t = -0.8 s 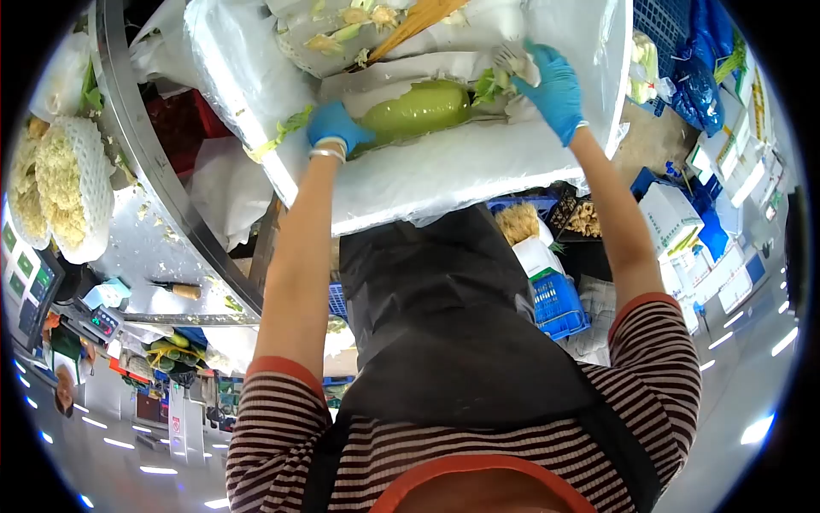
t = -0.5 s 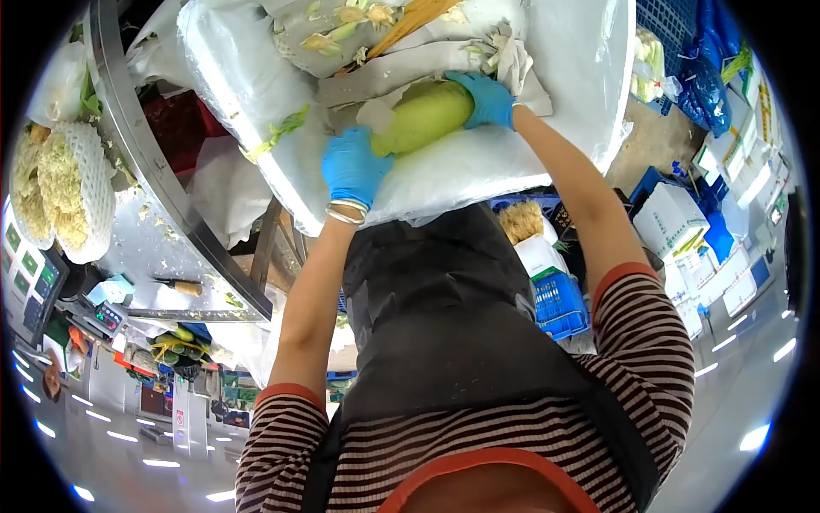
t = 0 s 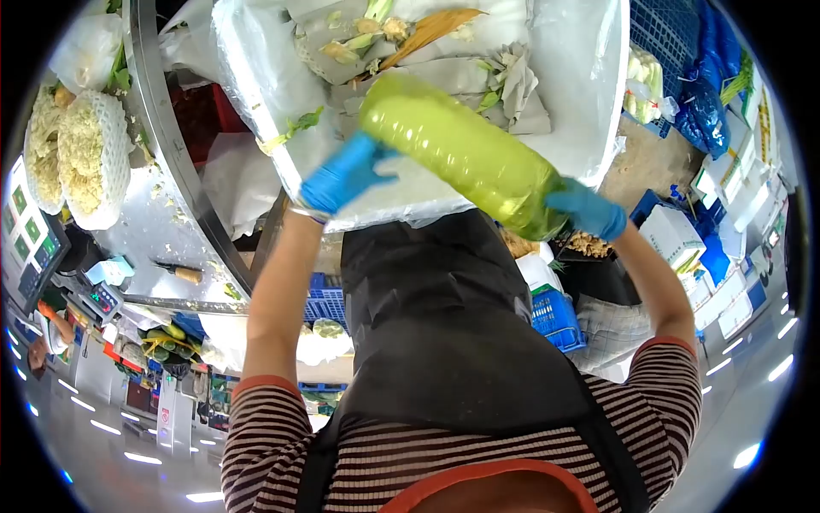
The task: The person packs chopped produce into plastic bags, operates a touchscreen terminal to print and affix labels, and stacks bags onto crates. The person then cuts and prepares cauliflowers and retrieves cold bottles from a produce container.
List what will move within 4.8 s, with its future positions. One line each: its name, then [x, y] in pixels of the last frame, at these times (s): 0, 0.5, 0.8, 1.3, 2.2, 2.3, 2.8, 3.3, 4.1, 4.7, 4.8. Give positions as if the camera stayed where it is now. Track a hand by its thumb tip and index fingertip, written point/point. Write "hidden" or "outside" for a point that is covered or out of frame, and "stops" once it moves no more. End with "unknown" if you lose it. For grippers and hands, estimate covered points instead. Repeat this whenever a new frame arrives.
green frozen plastic bottle: [464, 154] [464, 163] [417, 167] [415, 166] [543, 156] [546, 154] [519, 130] [507, 152] [547, 167] [559, 160] [550, 159]
green frozen plastic bottle: hidden hidden hidden hidden hidden hidden hidden hidden [394, 8] [444, 32] [434, 39]
crumpled grey packing paper: [352, 41] [352, 41] [352, 41] [352, 41] [365, 43] [366, 43] [389, 39] [426, 26] [521, 52] stops
left hand: [373, 126]/[398, 119] [443, 127]/[467, 135] [402, 147]/[421, 142] [432, 167]/[401, 141] [345, 28]/[311, 19] [353, 27]/[333, 21] [436, 79]/[434, 71] [398, 6]/[348, 7] [344, 7]/[345, 9] [465, 26]/[421, 3] [463, 35]/[434, 13]
right hand: [543, 198]/[522, 187] [467, 225]/[463, 223] [476, 192]/[455, 186] [439, 130]/[412, 123] [542, 128]/[520, 117] [547, 128]/[530, 123] [551, 125]/[520, 114] [532, 130]/[501, 126] [553, 137]/[530, 125] [573, 137]/[545, 119] [568, 133]/[540, 117]

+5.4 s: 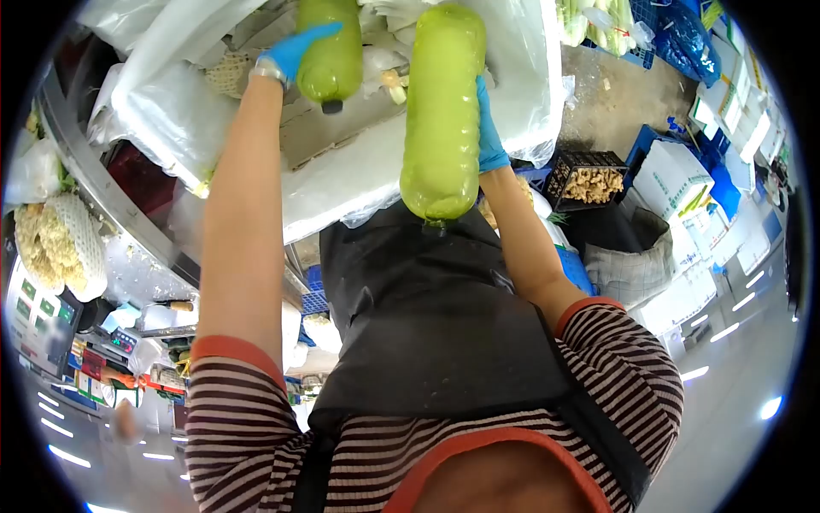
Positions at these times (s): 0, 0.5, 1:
green frozen plastic bottle: [443, 115] [385, 128] [295, 412]
green frozen plastic bottle: [329, 49] [276, 208] [301, 367]
left hand: [337, 28]/[340, 35] [292, 295]/[287, 216] [337, 398]/[306, 372]
right hand: [478, 78]/[437, 72] [418, 121]/[385, 96] [317, 423]/[279, 401]

